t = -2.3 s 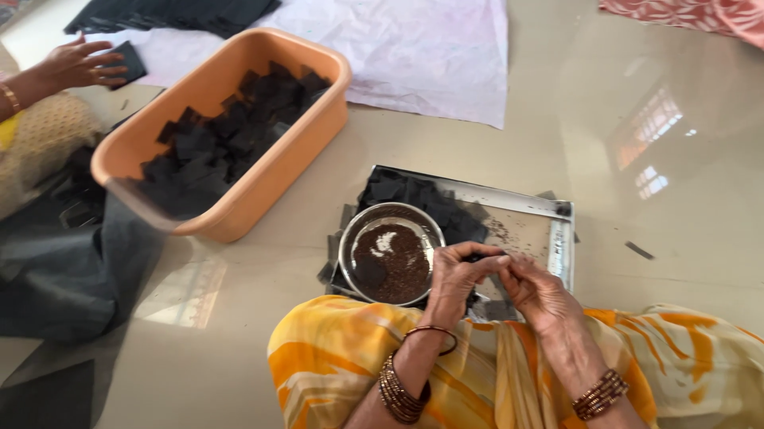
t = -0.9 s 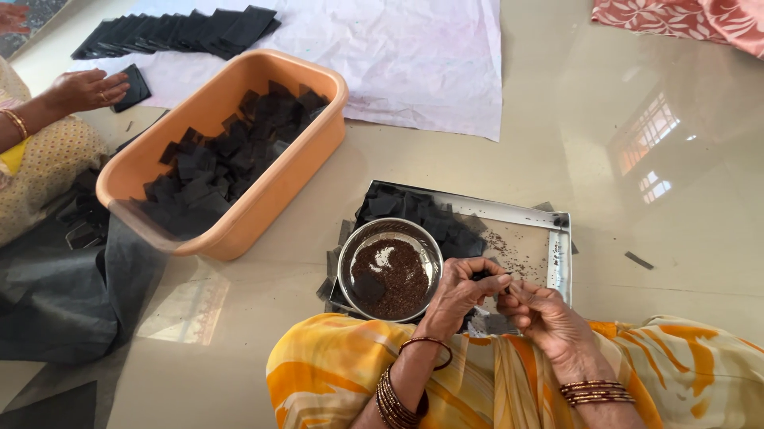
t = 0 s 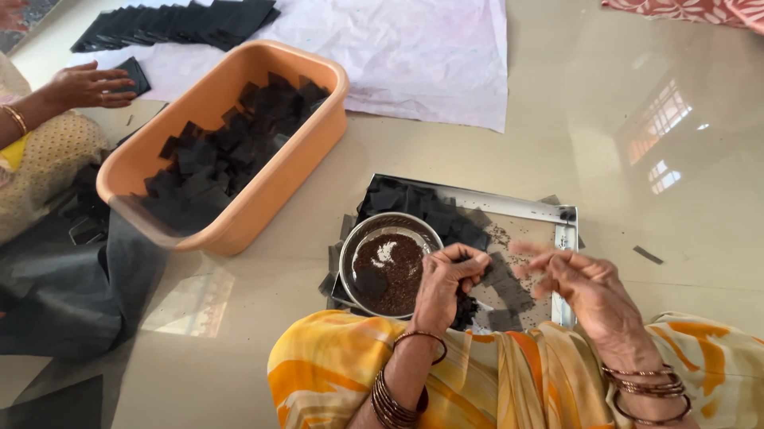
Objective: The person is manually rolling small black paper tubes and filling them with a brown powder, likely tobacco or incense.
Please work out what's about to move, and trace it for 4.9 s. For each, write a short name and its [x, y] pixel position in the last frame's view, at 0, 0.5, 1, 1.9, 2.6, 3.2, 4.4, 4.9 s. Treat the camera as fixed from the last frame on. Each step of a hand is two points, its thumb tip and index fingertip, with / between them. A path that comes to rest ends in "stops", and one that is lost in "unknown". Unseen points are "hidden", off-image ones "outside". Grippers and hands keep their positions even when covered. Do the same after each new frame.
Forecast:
string of small black fabric bundles: [468, 298] [472, 304] [498, 316] [500, 320] [488, 307] [513, 320] [469, 298] [443, 299]
left hand: [486, 258]/[482, 263] [498, 270]/[495, 272] [523, 303]/[521, 299] [528, 309]/[525, 306] [515, 291]/[511, 288] [539, 331]/[543, 318] [497, 273]/[493, 267] [449, 252]/[448, 247]
right hand: [552, 260]/[532, 266] [558, 238]/[543, 242] [542, 288]/[525, 286] [567, 283]/[555, 285] [587, 275]/[572, 271] [559, 280]/[546, 271] [571, 294]/[563, 294] [506, 241]/[492, 227]

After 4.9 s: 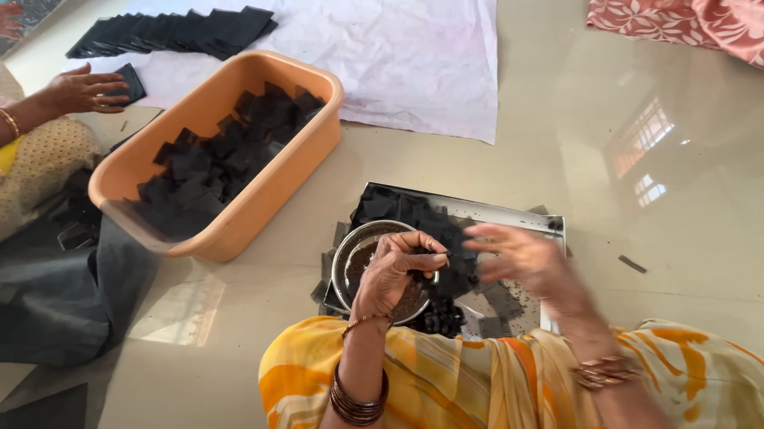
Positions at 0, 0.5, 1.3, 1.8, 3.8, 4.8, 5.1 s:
string of small black fabric bundles: [437, 304] [440, 298] [457, 311] [453, 301] [447, 303] [457, 303] [459, 305]
left hand: [443, 259]/[442, 254] [461, 267]/[459, 260] [487, 298]/[489, 293] [470, 264]/[466, 258] [473, 271]/[468, 273] [485, 286]/[481, 280] [484, 289]/[481, 275]
right hand: [497, 249]/[484, 235] [519, 247]/[505, 226] [530, 308]/[483, 276] [531, 297]/[520, 273] [752, 275]/[714, 274] [515, 304]/[487, 270] [514, 301]/[491, 274]

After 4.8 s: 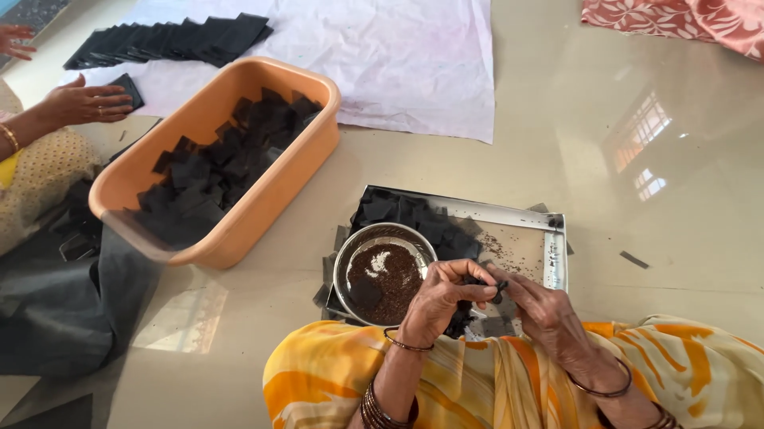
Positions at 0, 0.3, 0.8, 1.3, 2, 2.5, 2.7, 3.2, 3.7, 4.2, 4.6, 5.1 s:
small folded black fabric piece: [555, 222] [555, 222] [555, 222] [555, 222] [555, 222] [555, 222] [555, 222] [534, 236] [514, 250] [495, 263] [489, 269] [484, 267]
left hand: [494, 290]/[490, 283] [493, 293]/[490, 279] [491, 286]/[492, 277] [461, 258]/[454, 252] [501, 292]/[500, 294] [478, 275]/[476, 278] [490, 278]/[487, 280] [506, 287]/[498, 284] [496, 285]/[487, 285] [492, 273]/[489, 267] [488, 270]/[486, 270] [486, 269]/[480, 276]
right hand: [524, 306]/[495, 273] [523, 303]/[500, 277] [535, 321]/[495, 296] [556, 301]/[543, 291] [575, 273]/[566, 279] [654, 269]/[638, 277] [686, 253]/[682, 252] [542, 230]/[543, 242] [543, 238]/[540, 249] [512, 264]/[506, 261] [507, 268]/[499, 270] [499, 279]/[495, 270]

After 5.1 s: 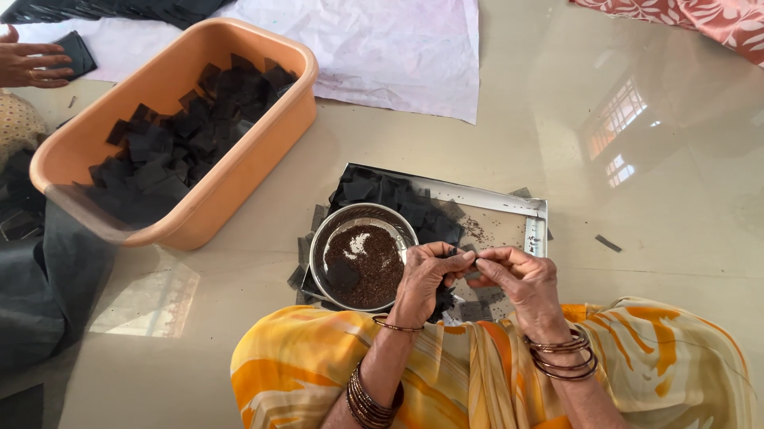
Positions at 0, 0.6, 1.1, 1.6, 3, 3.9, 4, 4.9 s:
small folded black fabric piece: [470, 253] [472, 254] [476, 254] [473, 254] [474, 258] [475, 266] stops
right hand: [483, 265]/[479, 255] [490, 258]/[484, 252] [496, 254]/[485, 258] [483, 264]/[479, 253] [480, 269]/[474, 262] [480, 281]/[479, 263] stops

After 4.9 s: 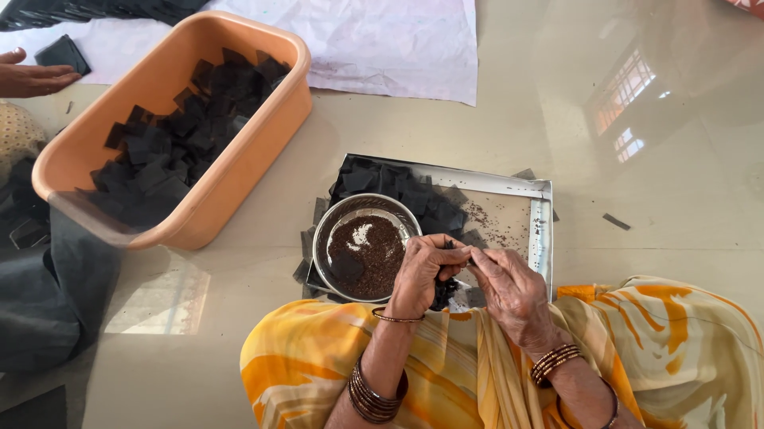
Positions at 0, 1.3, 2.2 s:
right hand: [475, 271]/[472, 247] [486, 272]/[484, 278] [513, 224]/[503, 229]

